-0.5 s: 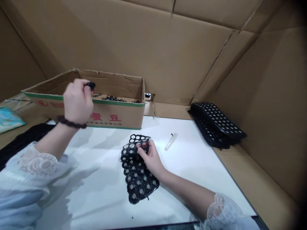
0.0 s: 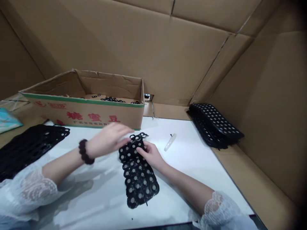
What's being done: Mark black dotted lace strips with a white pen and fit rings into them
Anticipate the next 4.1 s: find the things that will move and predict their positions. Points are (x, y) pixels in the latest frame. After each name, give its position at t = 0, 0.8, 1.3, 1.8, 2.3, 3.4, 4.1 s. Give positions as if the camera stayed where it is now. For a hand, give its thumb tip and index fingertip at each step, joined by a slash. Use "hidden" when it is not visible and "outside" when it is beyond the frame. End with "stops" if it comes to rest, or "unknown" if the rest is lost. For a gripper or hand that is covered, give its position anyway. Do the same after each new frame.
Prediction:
black perforated ring sheet: (138, 171) (144, 174) (145, 173) (146, 174) (145, 174) (140, 171) (140, 171)
left hand: (129, 136)/(132, 128) (130, 138)/(130, 139) (137, 148)/(139, 148) (122, 127)/(124, 125) (136, 147)/(139, 145) (106, 105)/(107, 101) (141, 152)/(144, 149)
right hand: (138, 148)/(136, 148) (141, 155)/(140, 156) (142, 150)/(140, 149) (144, 149)/(146, 150) (143, 150)/(144, 149) (145, 148)/(145, 147) (143, 155)/(142, 152)

